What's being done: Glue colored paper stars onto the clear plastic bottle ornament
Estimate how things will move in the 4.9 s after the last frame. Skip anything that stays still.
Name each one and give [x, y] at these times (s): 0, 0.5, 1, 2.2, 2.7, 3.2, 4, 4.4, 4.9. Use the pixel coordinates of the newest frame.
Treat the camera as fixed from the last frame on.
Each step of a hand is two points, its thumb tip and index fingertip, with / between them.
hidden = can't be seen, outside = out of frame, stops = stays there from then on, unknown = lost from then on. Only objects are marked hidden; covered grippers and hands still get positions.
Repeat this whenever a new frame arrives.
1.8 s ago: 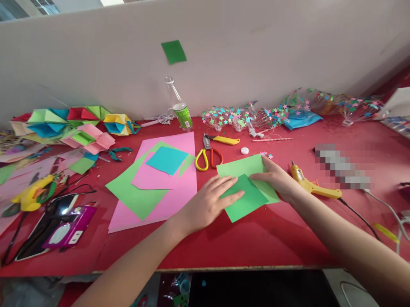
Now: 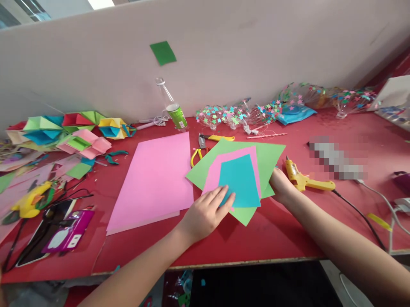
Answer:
large light green paper sheet: [236, 175] [237, 167] [233, 171] [225, 173] [178, 122] [129, 169] [153, 174] stops
stack of teal and pink paper: [234, 179] [238, 175] [234, 175] [236, 180] [233, 181] [240, 190] [241, 194] [242, 187] [236, 196]
small green paper sheets: hidden hidden hidden hidden [271, 192] [280, 198] [279, 204] hidden hidden
left hand: [227, 207]/[235, 196] [229, 205]/[238, 196] [230, 206]/[233, 183] [192, 170]/[193, 163] [160, 148]/[151, 146] [138, 185]/[132, 174] [192, 177]/[194, 175] [214, 176]/[216, 174] [218, 185]/[216, 177]

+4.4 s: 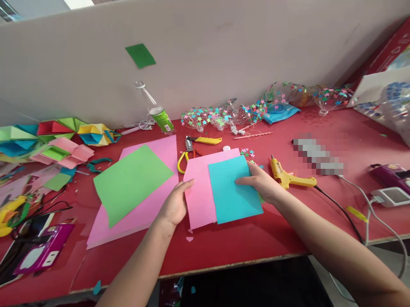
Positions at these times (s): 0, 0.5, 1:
stack of teal and pink paper: [223, 189] [217, 199] [212, 200]
left hand: [196, 179]/[200, 177] [201, 189]/[201, 180] [200, 190]/[199, 179]
right hand: [236, 181]/[232, 165] [224, 189]/[225, 171] [290, 177]/[280, 171]

